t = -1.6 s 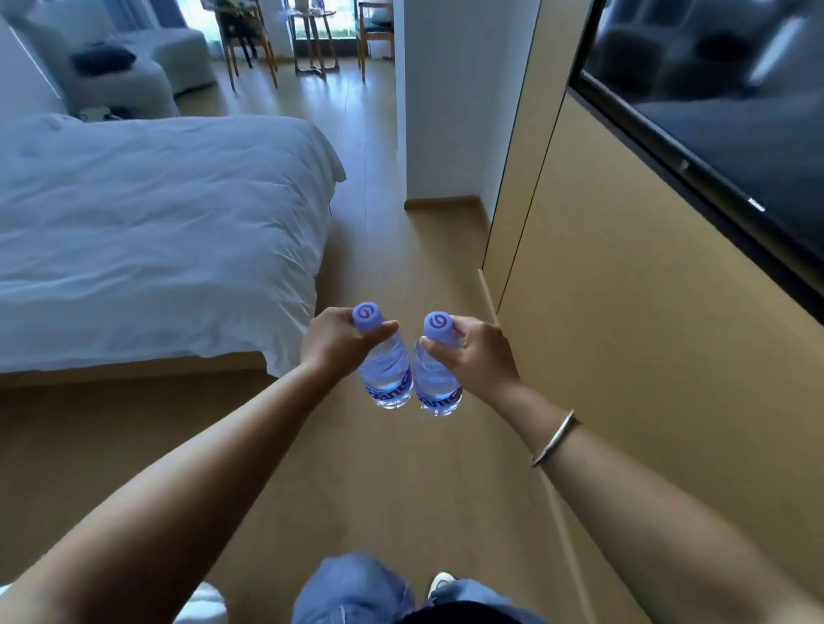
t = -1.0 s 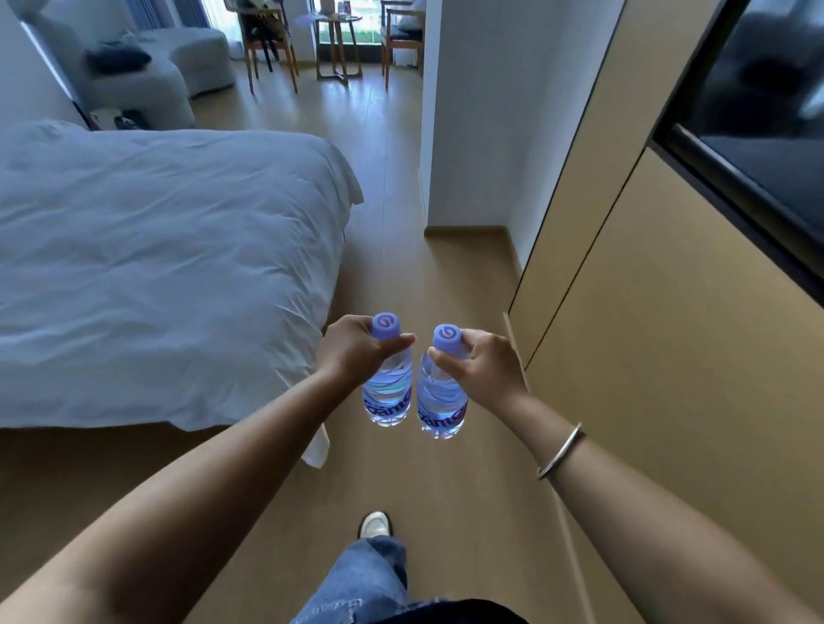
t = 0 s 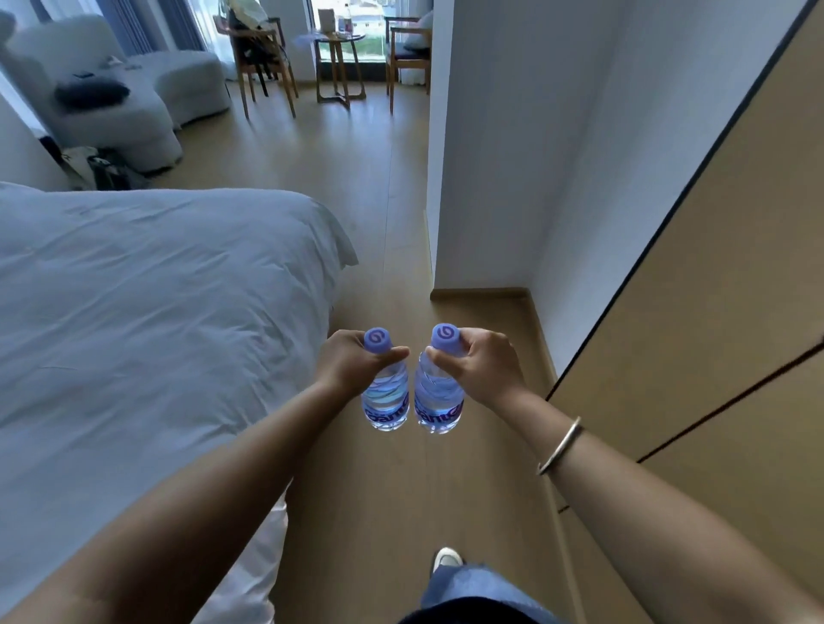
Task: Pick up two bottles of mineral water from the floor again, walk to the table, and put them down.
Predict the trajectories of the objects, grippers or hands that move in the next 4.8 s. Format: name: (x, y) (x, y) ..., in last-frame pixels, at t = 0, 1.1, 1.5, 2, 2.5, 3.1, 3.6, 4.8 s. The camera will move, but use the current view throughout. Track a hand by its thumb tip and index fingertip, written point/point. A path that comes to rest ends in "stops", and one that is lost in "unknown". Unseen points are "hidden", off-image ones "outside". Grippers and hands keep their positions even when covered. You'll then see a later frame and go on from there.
clear water bottle with blue cap: (384, 383) (358, 169) (355, 146) (367, 103) (357, 81) (354, 66) (376, 46) (430, 9)
clear water bottle with blue cap: (439, 382) (390, 186) (385, 162) (389, 116) (378, 99) (375, 80) (392, 57) (446, 28)
left hand: (410, 349)/(392, 359) (372, 152)/(363, 165) (367, 131)/(356, 139) (375, 90)/(367, 101) (366, 73)/(355, 80) (364, 56)/(358, 65) (385, 38)/(377, 46) (442, 6)/(431, 3)
right hand: (427, 348)/(447, 362) (381, 149)/(393, 162) (375, 128)/(387, 139) (382, 87)/(393, 96) (371, 71)/(381, 81) (369, 54)/(377, 63) (390, 37)/(396, 39) (447, 10)/(449, 11)

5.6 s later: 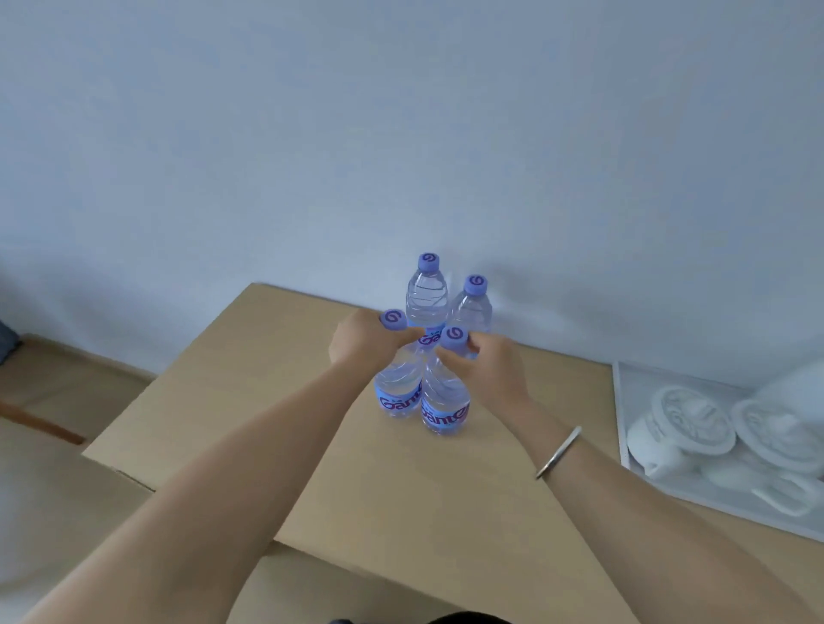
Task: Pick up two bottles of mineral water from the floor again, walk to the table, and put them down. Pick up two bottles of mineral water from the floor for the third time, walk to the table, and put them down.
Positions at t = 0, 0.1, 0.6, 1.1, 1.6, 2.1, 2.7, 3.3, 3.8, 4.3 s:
left hand: (422, 329)/(379, 338) (423, 328)/(382, 334) (408, 354)/(411, 332) (415, 364)/(397, 328) (512, 512)/(489, 475) outside outside unknown
right hand: (438, 347)/(463, 363) (436, 345)/(459, 359) (436, 353)/(456, 356) (433, 353)/(453, 359) (560, 494)/(568, 488) outside outside unknown

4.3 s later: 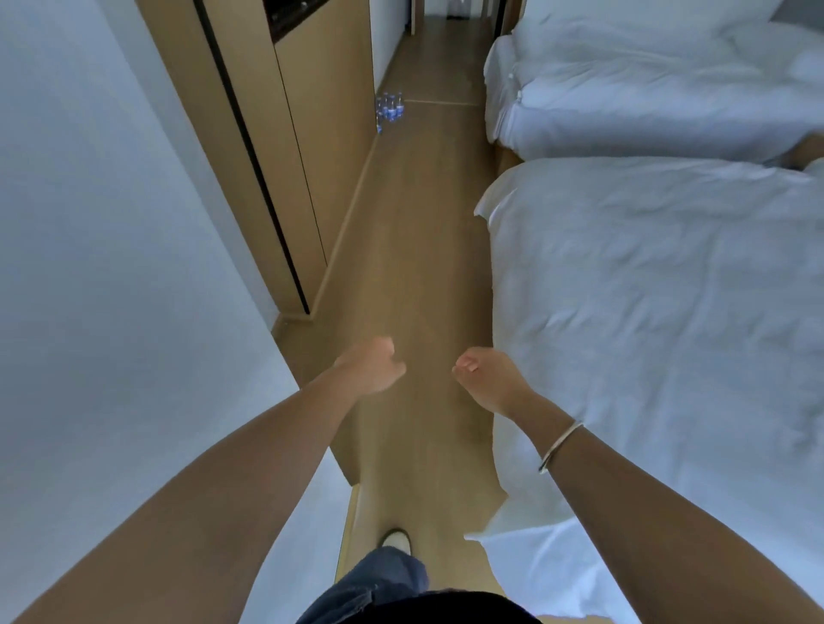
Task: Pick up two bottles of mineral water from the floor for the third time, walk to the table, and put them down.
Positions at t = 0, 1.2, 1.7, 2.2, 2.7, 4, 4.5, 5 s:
left hand: (397, 362)/(390, 367) (418, 173)/(414, 178) (399, 117)/(398, 121) (398, 92)/(396, 96) (402, 58)/(400, 62) (404, 19)/(402, 23) (402, 19)/(403, 19) (395, 41)/(393, 45)
right hand: (460, 367)/(458, 373) (451, 169)/(450, 178) (435, 117)/(433, 122) (429, 93)/(427, 99) (429, 63)/(428, 68) (423, 23)/(423, 28) (419, 22)/(419, 27) (406, 36)/(406, 38)

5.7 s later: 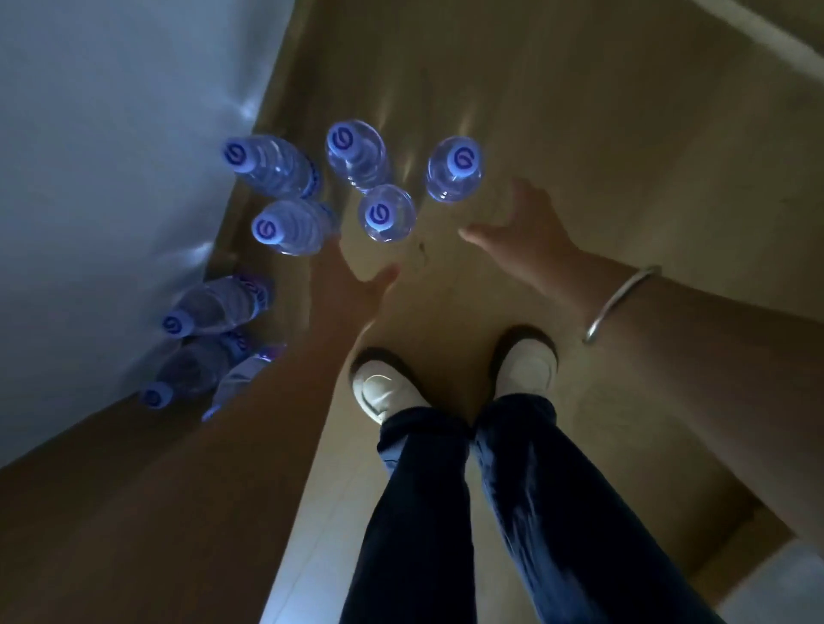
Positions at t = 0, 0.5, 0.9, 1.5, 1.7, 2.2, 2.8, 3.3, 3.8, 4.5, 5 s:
clear water bottle with blue cap: (386, 214) (384, 213) (343, 333) hidden hidden hidden hidden hidden hidden outside outside
clear water bottle with blue cap: (455, 170) (449, 165) (454, 269) hidden hidden hidden hidden hidden hidden outside outside
left hand: (401, 267)/(339, 236) (416, 219)/(380, 206) (389, 341)/(337, 319) unknown
right hand: (459, 229)/(496, 187) (426, 188)/(441, 156) (406, 320)/(425, 257) unknown

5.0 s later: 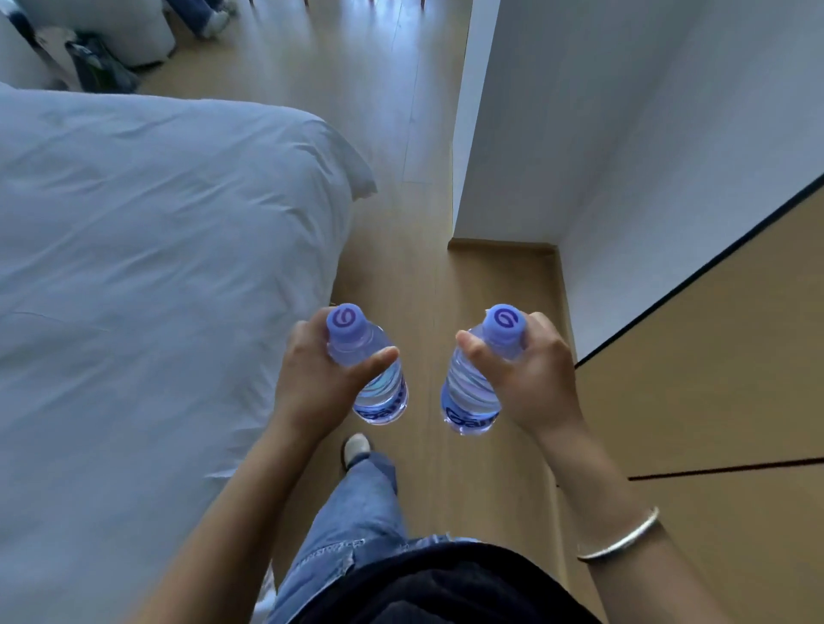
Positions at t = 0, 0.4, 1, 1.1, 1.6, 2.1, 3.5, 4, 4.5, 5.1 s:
clear water bottle with blue cap: (367, 364) (363, 245) (359, 164) (364, 148) (391, 85) (386, 27) outside outside outside outside
clear water bottle with blue cap: (482, 371) (437, 242) (415, 146) (416, 125) (434, 61) (419, 7) outside outside outside outside
left hand: (395, 350)/(361, 326) (371, 171)/(350, 167) (374, 69)/(355, 63) (383, 58)/(363, 47) outside outside outside outside outside outside
right hand: (460, 332)/(481, 332) (402, 164)/(422, 173) (388, 59)/(403, 65) (394, 39)/(406, 46) outside outside outside outside outside outside

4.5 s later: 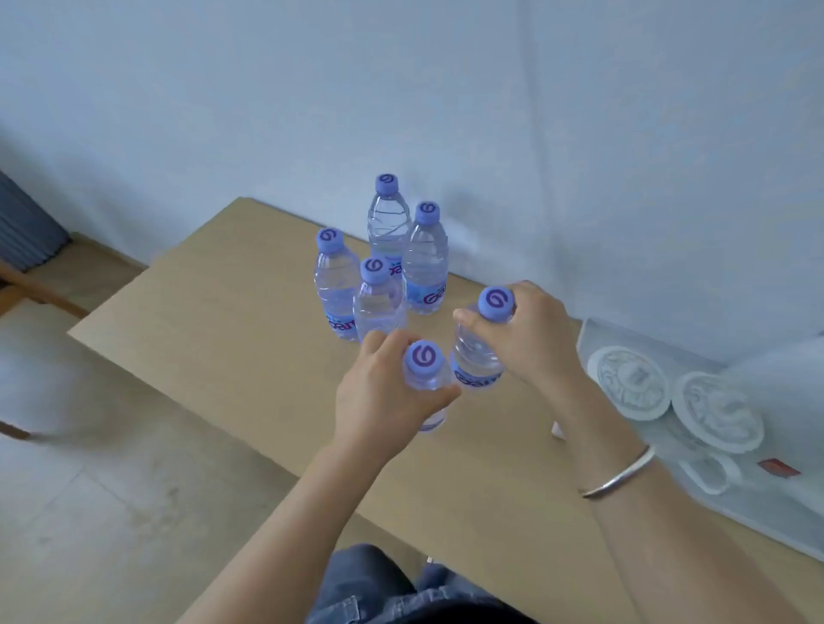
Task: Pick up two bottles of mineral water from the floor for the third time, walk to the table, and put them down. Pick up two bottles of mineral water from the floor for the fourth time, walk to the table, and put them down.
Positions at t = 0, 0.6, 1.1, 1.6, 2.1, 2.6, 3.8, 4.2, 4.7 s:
clear water bottle with blue cap: (427, 383) (484, 334) (453, 338) (453, 338) hidden hidden hidden hidden hidden
clear water bottle with blue cap: (484, 338) (517, 308) (500, 316) (500, 316) hidden hidden hidden hidden hidden
left hand: (459, 385)/(429, 350) (470, 302)/(462, 271) (521, 424)/(542, 365) outside unknown
right hand: (454, 305)/(485, 315) (478, 262)/(490, 282) (552, 393)/(547, 403) outside unknown

